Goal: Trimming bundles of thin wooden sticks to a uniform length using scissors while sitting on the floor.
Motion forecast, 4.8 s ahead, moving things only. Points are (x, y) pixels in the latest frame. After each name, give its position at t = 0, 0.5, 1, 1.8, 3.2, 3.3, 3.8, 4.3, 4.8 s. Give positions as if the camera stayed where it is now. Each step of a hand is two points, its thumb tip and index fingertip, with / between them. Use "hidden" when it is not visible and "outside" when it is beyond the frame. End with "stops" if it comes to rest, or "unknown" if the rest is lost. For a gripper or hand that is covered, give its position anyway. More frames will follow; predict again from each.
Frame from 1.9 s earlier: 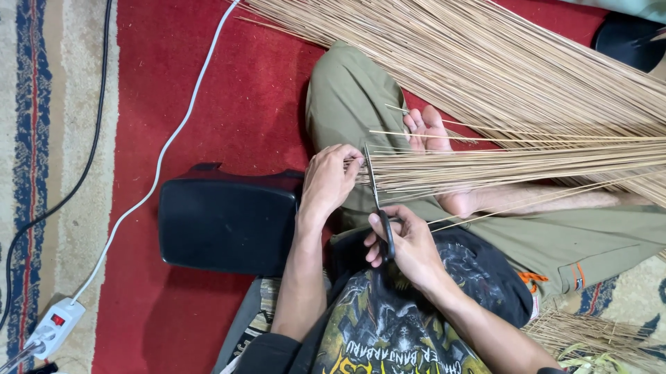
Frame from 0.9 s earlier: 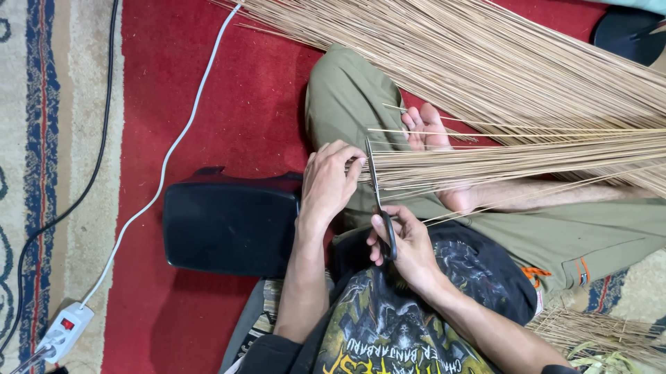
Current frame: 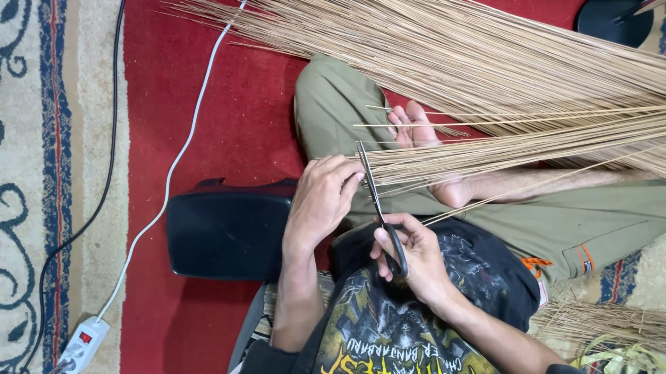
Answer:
black-handled scissors: (380, 216) (381, 214) (385, 213) (436, 193) (446, 160) (445, 161) (480, 97) (451, 107) (444, 114)
small bundle of thin wooden sticks: (531, 150) (526, 149) (529, 149) (561, 149) (561, 149) (561, 149) (561, 149) (561, 149) (575, 155)
left hand: (362, 173)/(369, 172) (366, 177)/(369, 174) (364, 171)/(370, 167) (398, 195)/(405, 192) (424, 189)/(425, 185) (429, 187)/(430, 183) (429, 128)/(427, 101) (415, 134)/(414, 132) (437, 162)/(426, 152)
right hand: (381, 232)/(376, 221) (381, 234)/(379, 220) (383, 234)/(382, 220) (419, 217)/(435, 189) (448, 190)/(459, 158) (450, 191)/(456, 158) (465, 119)/(481, 95) (448, 132)/(453, 108) (449, 138)/(449, 115)

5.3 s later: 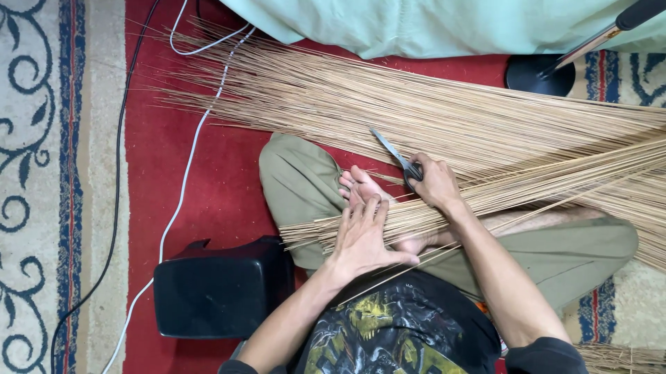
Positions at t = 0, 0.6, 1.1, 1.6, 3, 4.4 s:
black-handled scissors: (404, 163) (411, 169) (415, 193) (417, 188) (340, 292) (334, 271)
small bundle of thin wooden sticks: (499, 190) (510, 194) (513, 215) (516, 218) (465, 239) (454, 213)
left hand: (415, 260)/(386, 204) (385, 264)/(376, 212) (382, 270)/(383, 248) (374, 279)/(367, 248) (304, 251)/(311, 253) (313, 221)/(318, 222)
right hand: (411, 184)/(409, 165) (416, 190)/(414, 169) (421, 213)/(419, 193) (419, 213)/(420, 187) (331, 316)/(339, 295) (327, 280)/(334, 279)

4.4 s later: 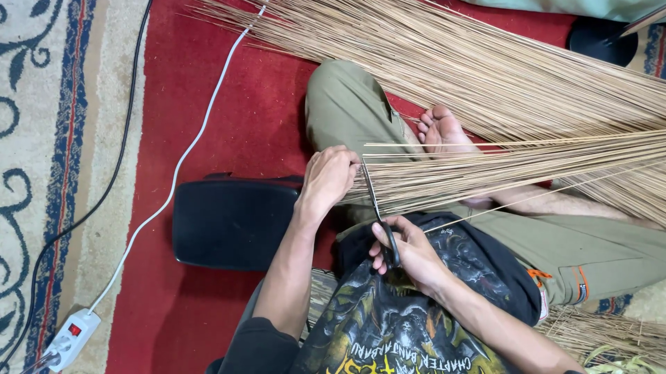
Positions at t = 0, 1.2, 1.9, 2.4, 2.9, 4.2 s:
left hand: (354, 166)/(358, 168) (354, 162)/(357, 165) (357, 166)/(361, 169) (359, 168)/(360, 169) (363, 170)/(365, 171) (367, 171)/(371, 168)

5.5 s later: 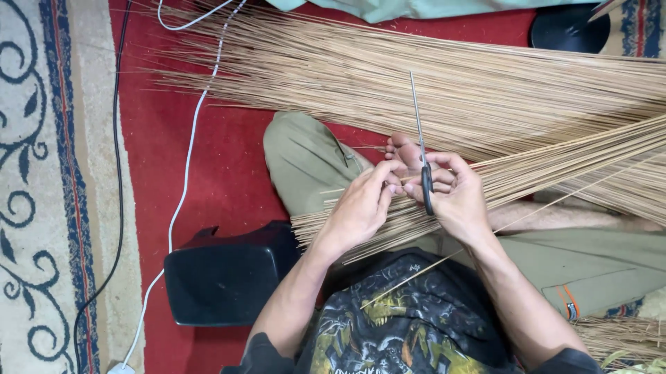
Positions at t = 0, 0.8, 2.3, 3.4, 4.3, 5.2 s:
black-handled scissors: (423, 158) (410, 140) (427, 129) (413, 121) (337, 251) (324, 249)
small bundle of thin wooden sticks: (510, 177) (510, 177) (510, 177) (510, 177) (487, 172) (491, 170)
left hand: (392, 189)/(404, 170) (392, 165)/(395, 167) (408, 161)/(408, 156) (308, 192)/(312, 184) (293, 202)/(297, 200) (296, 198)/(299, 198)
right hand: (408, 189)/(425, 158) (418, 165)/(417, 141) (428, 158)/(433, 134) (400, 148)/(416, 119) (333, 280)/(337, 252) (318, 262)/(329, 255)

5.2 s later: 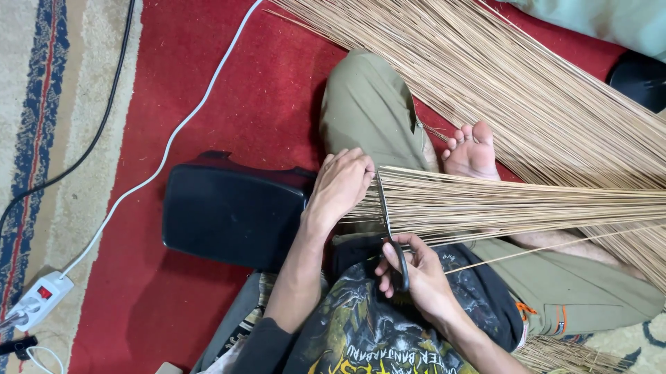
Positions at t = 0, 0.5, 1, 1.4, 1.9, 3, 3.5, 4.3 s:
black-handled scissors: (389, 235) (385, 233) (384, 233) (383, 233) (383, 234) (421, 220) (486, 183) (473, 152)
left hand: (367, 174)/(368, 175) (368, 173)/(368, 175) (368, 173)/(369, 175) (369, 173)/(370, 174) (370, 174)/(371, 174) (388, 168)/(396, 164) (470, 200)/(478, 197) (444, 168)/(449, 168)
right hand: (387, 248)/(386, 242) (382, 246)/(380, 240) (377, 248)/(377, 241) (378, 248)/(376, 242) (380, 250)/(378, 241) (407, 244)/(418, 216) (468, 203)/(490, 179) (472, 175)/(478, 152)

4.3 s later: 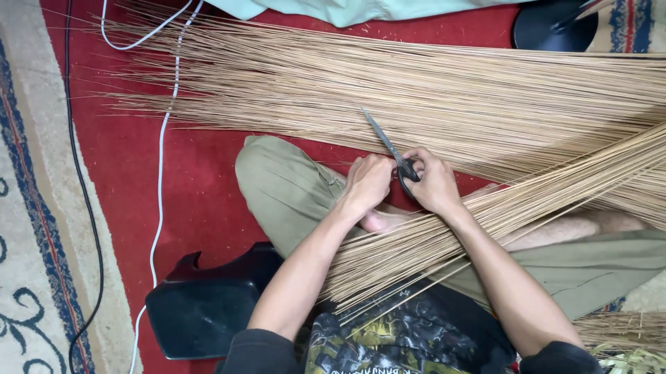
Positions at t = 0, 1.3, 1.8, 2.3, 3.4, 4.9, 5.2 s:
black-handled scissors: (399, 160) (507, 181) (549, 215) (555, 231) (487, 204) (359, 238) (309, 259)
small bundle of thin wooden sticks: (520, 206) (534, 197) (535, 189) (516, 223) (505, 184) (399, 234) (408, 222)
left hand: (385, 182)/(390, 181) (458, 279)/(432, 198) (444, 231)/(442, 211) (428, 270)/(433, 244) (428, 233)/(431, 190) (239, 232)/(239, 210) (245, 230)/(249, 215)
right hand: (407, 183)/(404, 159) (484, 198)/(512, 183) (520, 220)/(546, 223) (518, 228)/(560, 233) (507, 188)/(504, 194) (346, 261)/(359, 236) (303, 286)/(310, 259)

